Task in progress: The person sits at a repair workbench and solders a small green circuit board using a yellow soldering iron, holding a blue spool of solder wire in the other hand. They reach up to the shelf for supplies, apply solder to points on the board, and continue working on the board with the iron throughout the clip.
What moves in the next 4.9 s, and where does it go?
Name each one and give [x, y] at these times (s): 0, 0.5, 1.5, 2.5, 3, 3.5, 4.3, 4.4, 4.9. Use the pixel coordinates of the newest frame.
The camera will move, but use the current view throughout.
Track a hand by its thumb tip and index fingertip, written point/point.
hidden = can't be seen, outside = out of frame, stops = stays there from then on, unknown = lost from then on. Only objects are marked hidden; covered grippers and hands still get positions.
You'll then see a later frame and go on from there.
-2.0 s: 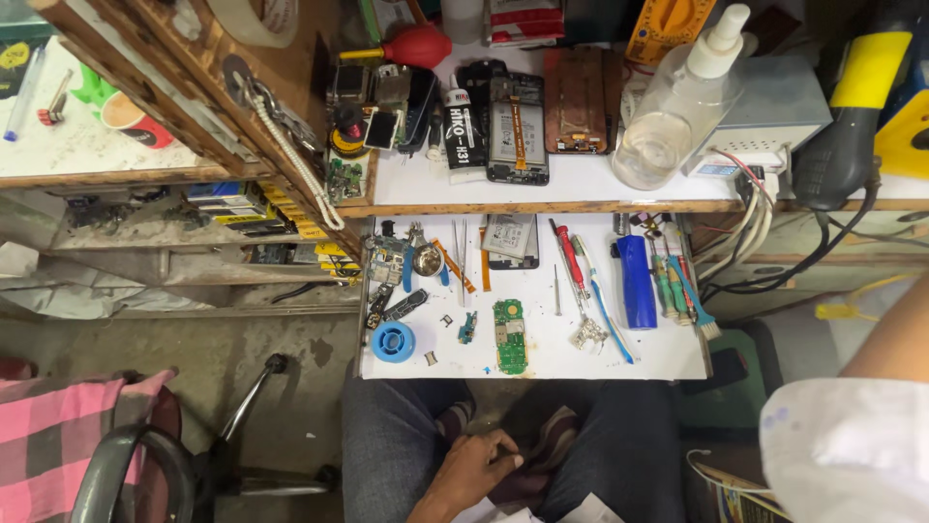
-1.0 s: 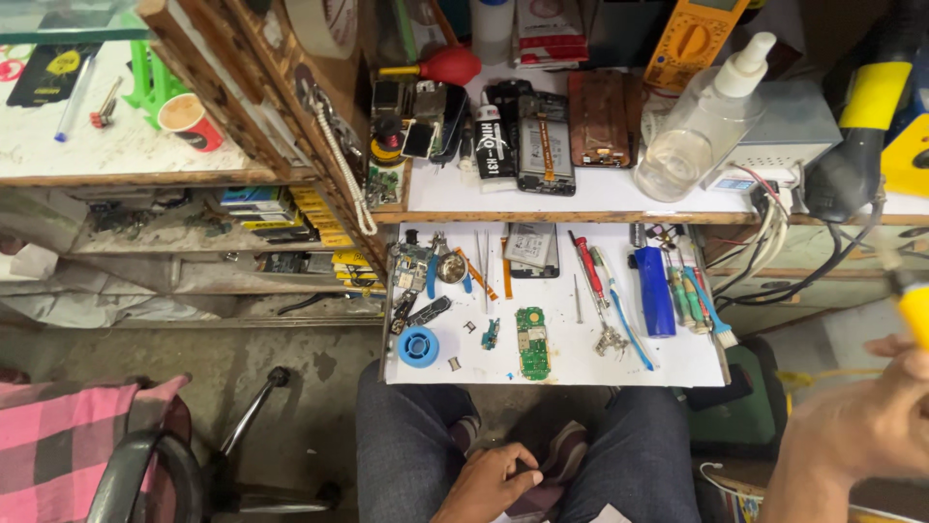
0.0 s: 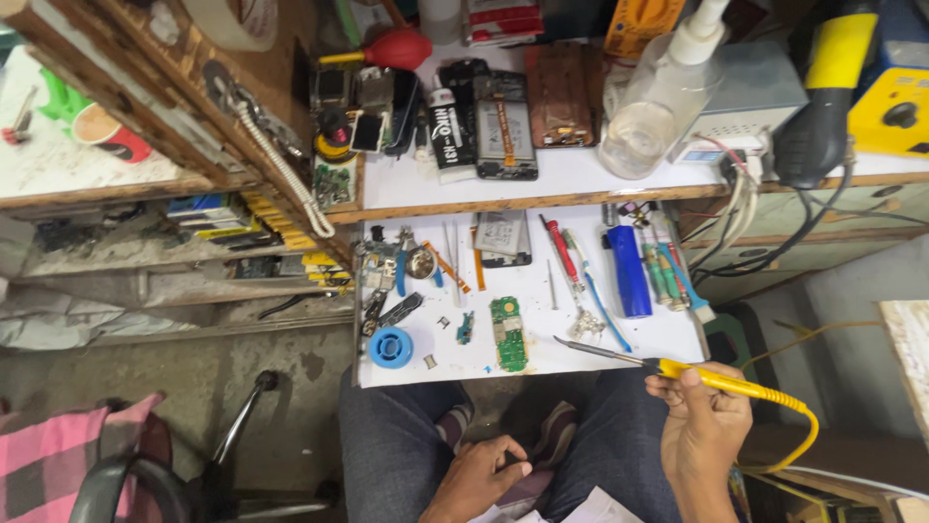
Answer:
yellow soldering iron: [679, 372] [655, 371] [660, 391] [662, 388] [662, 389] [665, 396] [695, 403] [697, 402] [679, 372]
left hand: [525, 470]/[519, 460] [522, 472]/[516, 462] [528, 491]/[534, 475] [519, 475]/[525, 472] [538, 501]/[527, 481] [533, 503]/[524, 479] [532, 495]/[525, 477] [531, 487]/[524, 476] [520, 462]/[511, 461]
right hand: [689, 372]/[696, 365] [672, 366]/[666, 363] [679, 383]/[674, 390] [679, 383]/[671, 378] [679, 382]/[671, 380] [682, 391]/[671, 388] [707, 398]/[694, 393] [712, 397]/[696, 391] [698, 374]/[689, 369]

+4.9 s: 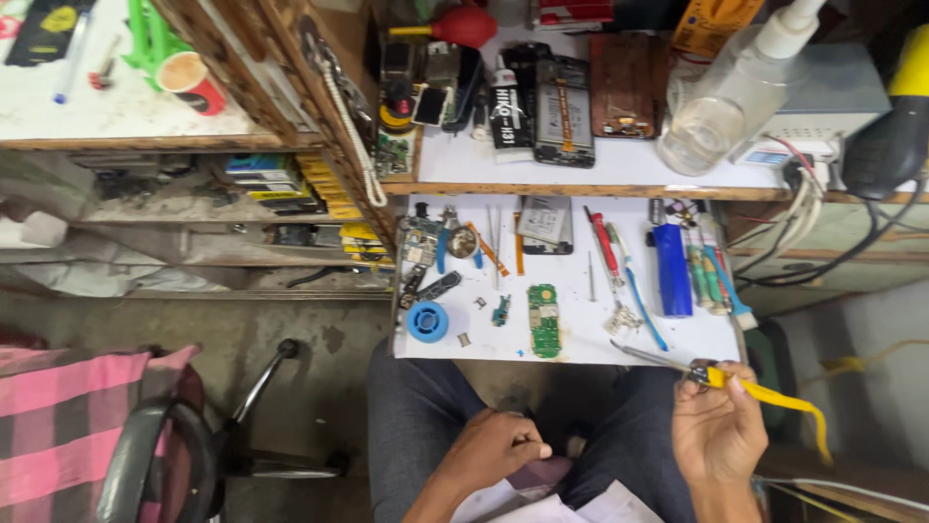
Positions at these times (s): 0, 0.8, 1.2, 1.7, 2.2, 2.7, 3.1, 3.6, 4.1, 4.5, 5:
yellow soldering iron: [717, 378] [686, 340] [642, 328] [603, 313] [589, 314] stops
blue solder wire spool: [427, 321] [426, 318] [428, 320] [455, 317] stops
left hand: [543, 447]/[533, 445] [446, 320]/[418, 274] [439, 339]/[422, 293] [462, 337]/[450, 291] stops
right hand: [737, 382]/[727, 376] [698, 343]/[701, 336] [643, 329]/[645, 317] [598, 314]/[601, 302] [580, 315]/[579, 304] stops

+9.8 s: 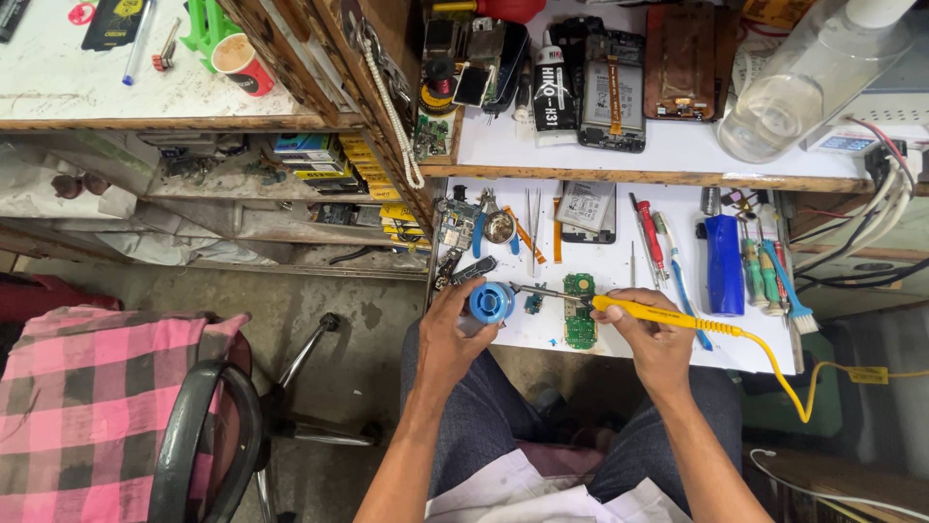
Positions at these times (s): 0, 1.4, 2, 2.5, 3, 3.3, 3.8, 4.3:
yellow soldering iron: [621, 308] [621, 307] [710, 306] [805, 333] [843, 353] [836, 352] [740, 326] [668, 339]
right hand: [613, 310]/[612, 295] [614, 310]/[615, 296] [719, 304]/[710, 297] [843, 335]/[819, 335] [857, 344]/[835, 344] [853, 345]/[832, 342] [748, 328]/[745, 318] [663, 337]/[669, 328]

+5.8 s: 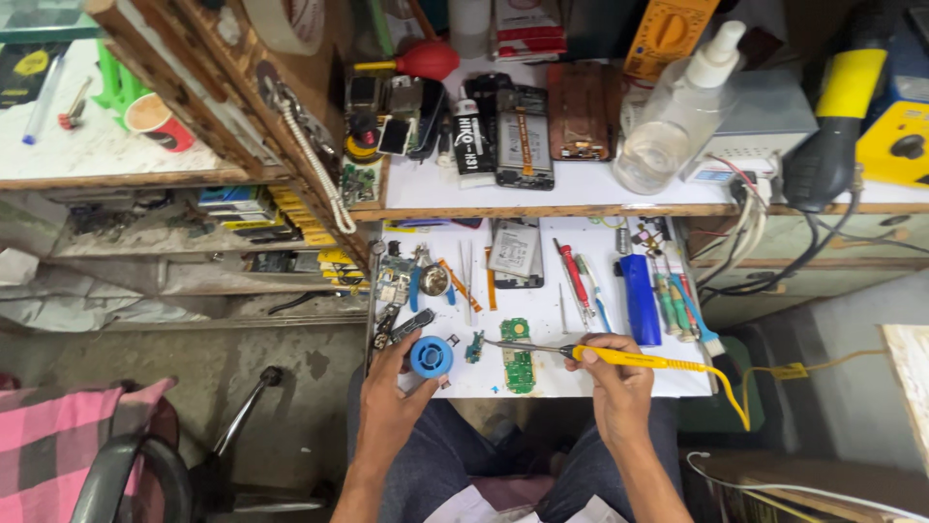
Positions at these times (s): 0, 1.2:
left hand: [443, 379]/[417, 331] [495, 291]/[483, 286]

